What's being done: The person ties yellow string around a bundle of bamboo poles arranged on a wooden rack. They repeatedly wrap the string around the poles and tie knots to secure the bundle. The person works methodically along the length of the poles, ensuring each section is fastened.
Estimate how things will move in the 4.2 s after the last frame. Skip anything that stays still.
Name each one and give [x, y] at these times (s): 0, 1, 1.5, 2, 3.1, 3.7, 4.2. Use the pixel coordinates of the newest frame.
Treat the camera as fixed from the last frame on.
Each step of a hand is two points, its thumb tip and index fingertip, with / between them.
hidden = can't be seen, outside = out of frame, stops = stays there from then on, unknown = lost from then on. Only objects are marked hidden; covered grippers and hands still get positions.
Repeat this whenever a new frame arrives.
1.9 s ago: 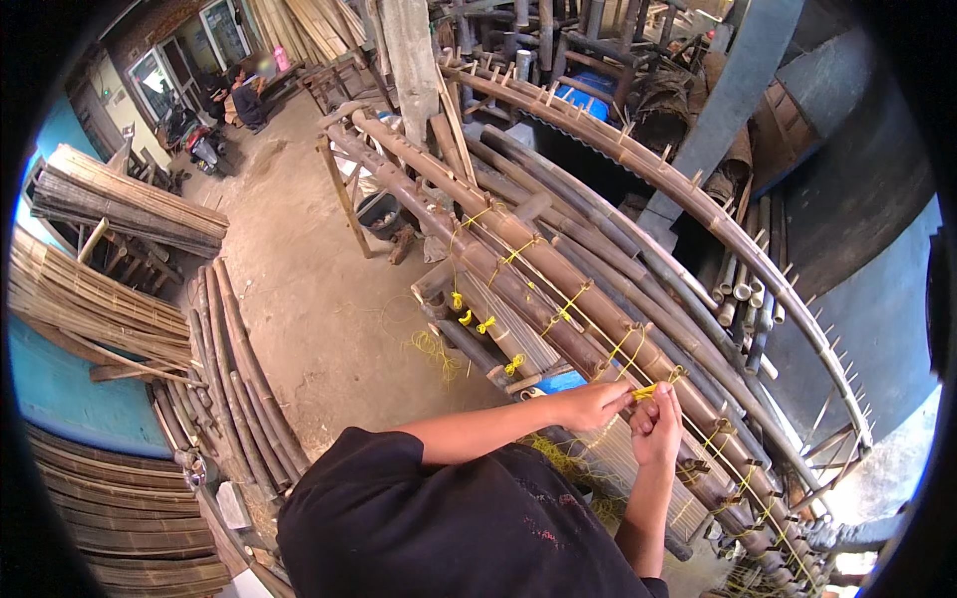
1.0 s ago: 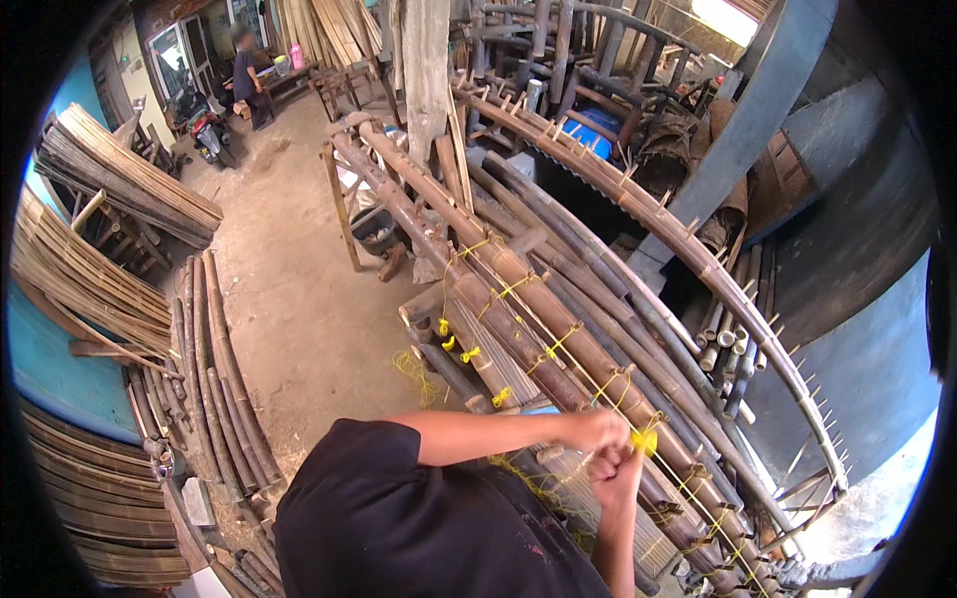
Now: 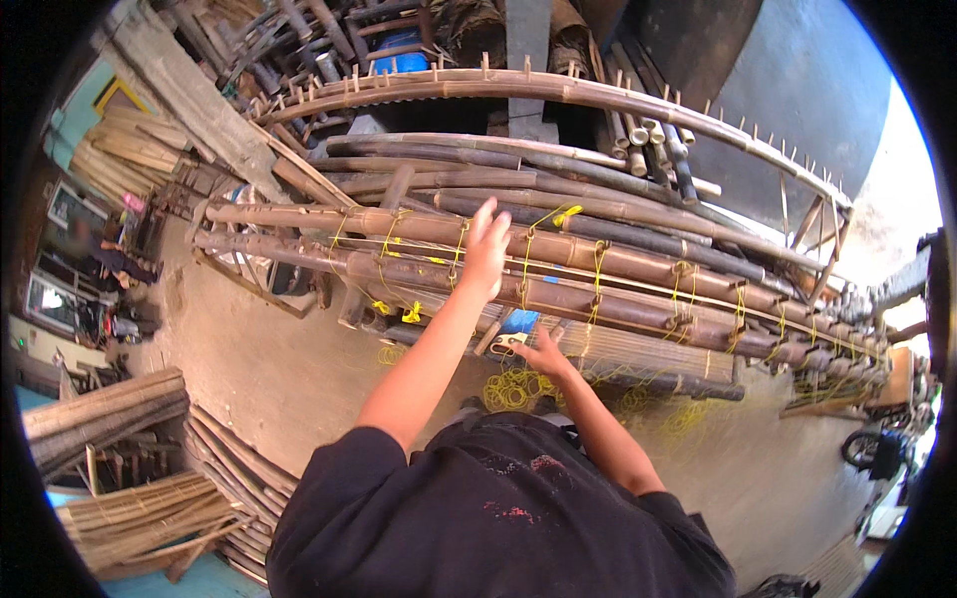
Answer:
yellow string bundle: hidden [488, 414] [491, 433] [517, 414] [508, 392] [485, 393] [491, 389]
left hand: [502, 217]/[492, 202] [511, 420]/[528, 415] [509, 432]/[527, 419] [526, 410]/[555, 403] [513, 369]/[533, 358] [495, 384]/[518, 406] [481, 370]/[496, 388]
right hand: [514, 345]/[529, 330] [509, 471]/[501, 478] [549, 428]/[539, 434] [552, 431]/[547, 435] [542, 456]/[545, 464] [535, 412]/[541, 421] [515, 385]/[519, 387]

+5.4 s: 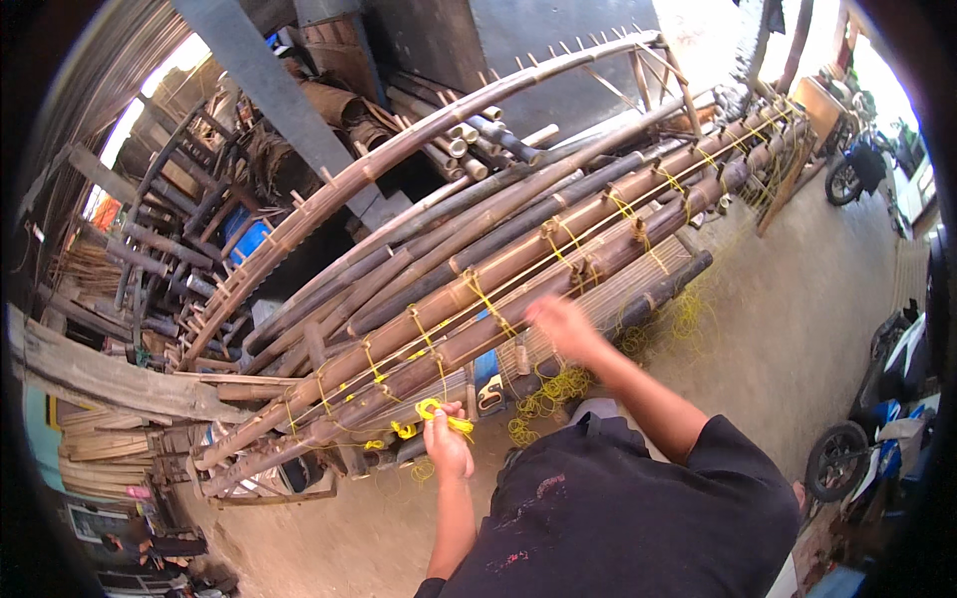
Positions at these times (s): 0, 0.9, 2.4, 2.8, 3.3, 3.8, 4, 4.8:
yellow string bundle: [441, 416] [525, 348] [463, 420] [471, 431] [476, 425] [546, 434] [511, 383] [533, 417]
left hand: [437, 411]/[446, 410] [498, 370]/[509, 370] [492, 383]/[503, 377] [503, 375]/[514, 368] [515, 364]/[520, 351] [547, 387]/[552, 397] [512, 375]/[528, 388] [537, 385]/[546, 401]
right hand: [532, 318]/[530, 316] [642, 234]/[643, 230] [508, 359]/[514, 359] [512, 329]/[511, 327] [506, 355]/[511, 358] [507, 340]/[509, 378] [528, 333]/[524, 371] [490, 336]/[504, 370]

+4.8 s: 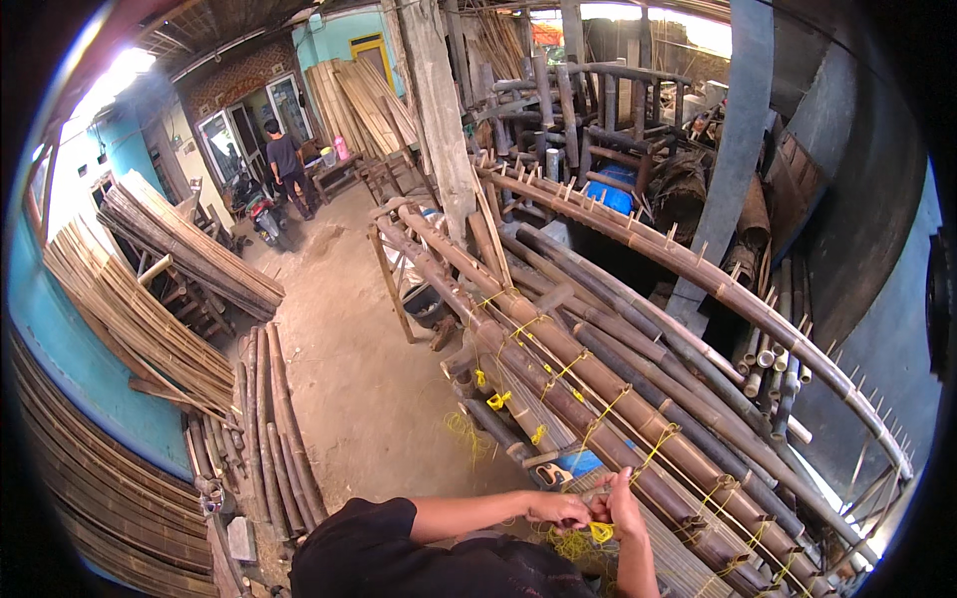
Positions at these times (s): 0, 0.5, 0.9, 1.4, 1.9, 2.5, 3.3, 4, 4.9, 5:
yellow string bundle: [600, 531] [597, 503] [591, 494] [584, 480] stops
yellow string bundle: hidden [654, 453] [654, 450] [651, 449] [654, 458] [675, 437] [666, 487] [616, 529] stops
left hand: [590, 519]/[574, 530] [571, 512]/[571, 496] [587, 520]/[590, 509] [558, 524]/[559, 517] [556, 517]/[555, 512] [567, 514]/[568, 512] [628, 501]/[632, 506] [626, 536]/[635, 515] [631, 529]/[640, 530] [634, 526]/[644, 533]
right hand: [629, 468]/[598, 487] [639, 499]/[648, 494] [655, 460]/[655, 464] [645, 449]/[661, 448] [658, 451]/[666, 450] [701, 436]/[694, 439] [661, 526]/[653, 527] [601, 578]/[589, 586] [622, 567]/[612, 575] [617, 567]/[608, 575]

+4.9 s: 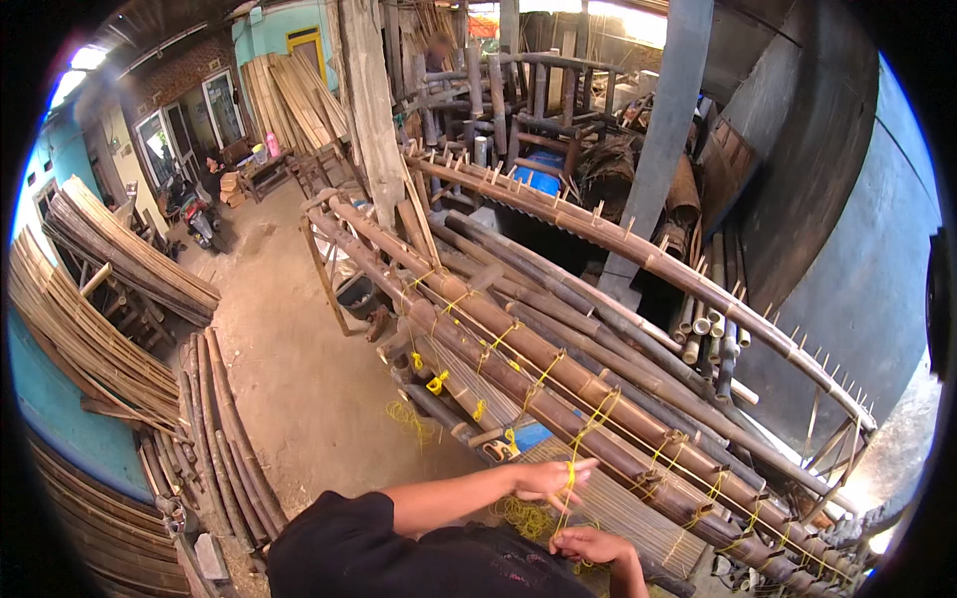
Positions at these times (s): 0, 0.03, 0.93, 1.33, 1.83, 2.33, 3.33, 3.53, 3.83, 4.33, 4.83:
yellow string bundle: [570, 478] [570, 485] [556, 466] [543, 475] [561, 448] [562, 480] [571, 450] [574, 451] [564, 446] [564, 440] [600, 452]
left hand: [586, 482]/[596, 485] [587, 479]/[600, 486] [577, 455]/[587, 460] [575, 460]/[586, 477] [573, 432]/[590, 448] [567, 466]/[567, 482] [572, 458]/[585, 456] [569, 450]/[577, 453] [564, 442]/[570, 448] [566, 436]/[571, 443] [592, 453]/[596, 460]
right hand: [584, 522]/[576, 532] [579, 523]/[572, 532] [583, 505]/[574, 511] [595, 487]/[585, 495] [572, 490]/[572, 489] [586, 480]/[578, 483] [577, 467]/[565, 465] [606, 473]/[605, 465] [714, 511]/[715, 509] [714, 505]/[716, 503] [615, 469]/[618, 467]

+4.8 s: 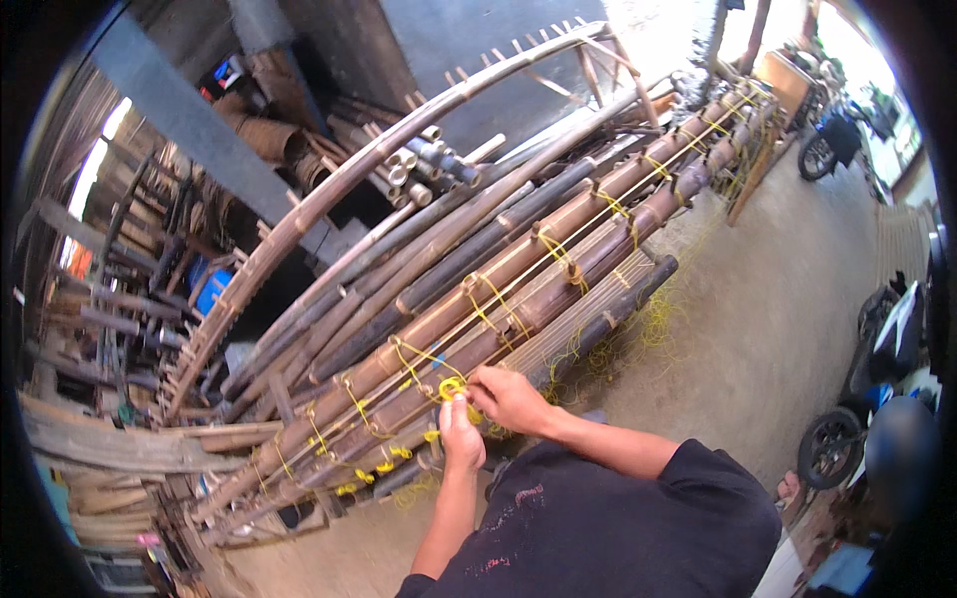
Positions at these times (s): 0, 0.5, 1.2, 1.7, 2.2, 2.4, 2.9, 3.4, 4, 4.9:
yellow string bundle: [456, 393] [460, 391] [482, 388] [461, 380] [442, 371] [429, 347] [401, 293] hidden hidden hidden
yellow string bundle: hidden hidden hidden hidden hidden hidden hidden [436, 400] [457, 435] [491, 501]
left hand: [457, 397]/[467, 393] [461, 392]/[474, 393] [476, 393]/[487, 394] [480, 410]/[482, 415] [446, 396]/[455, 404] [445, 390]/[454, 401] [389, 319]/[389, 316] [390, 444]/[391, 435] [448, 490]/[454, 481] [503, 491]/[497, 466]
right hand: [479, 387]/[479, 381] [488, 380]/[490, 373] [481, 376]/[480, 382] [463, 375]/[452, 395] [463, 360]/[450, 391] [439, 394]/[437, 395] [450, 382]/[454, 363] [434, 426]/[438, 422] [463, 450]/[473, 461] [537, 520]/[540, 524]

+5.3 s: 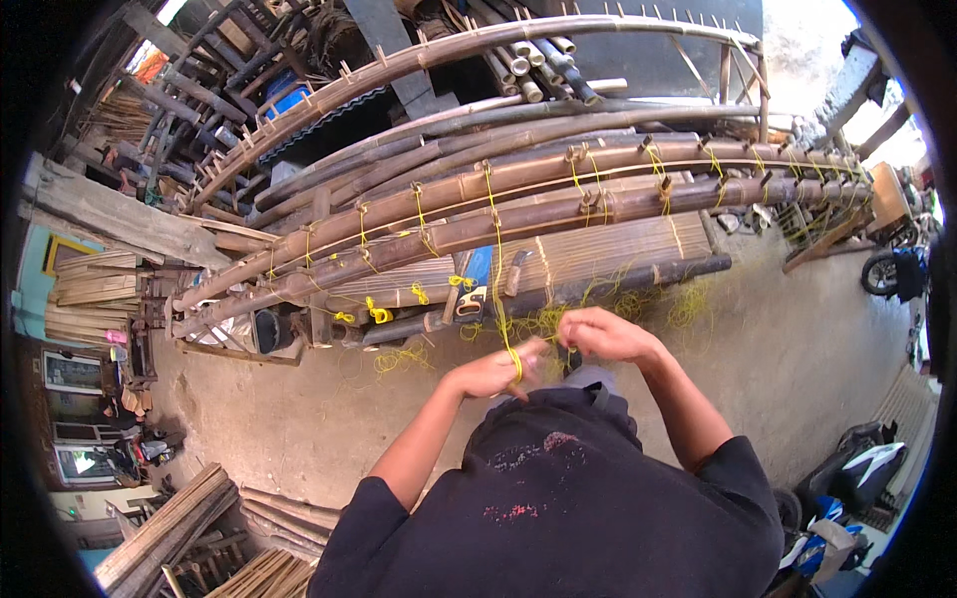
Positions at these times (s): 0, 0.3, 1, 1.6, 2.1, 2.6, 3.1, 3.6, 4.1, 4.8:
yellow string bundle: [516, 363] [506, 352] [509, 342] [490, 327] [483, 339] [503, 339] [497, 366] [510, 279] [510, 270] [541, 260]
left hand: [531, 342]/[557, 349] [514, 334]/[499, 302] [508, 315]/[543, 305] [476, 299]/[510, 283] [482, 316]/[519, 337] [493, 330]/[510, 345] [490, 344]/[500, 351] [518, 289]/[532, 281] [508, 266]/[518, 266] [540, 256]/[551, 257]
right hand: [565, 343]/[560, 352] [567, 332]/[565, 345] [557, 365]/[558, 372] [553, 361]/[557, 371] [534, 325]/[538, 332] [521, 304]/[527, 316] [510, 349]/[505, 348] [522, 292]/[521, 311] [668, 209]/[664, 211] [679, 182]/[680, 181]

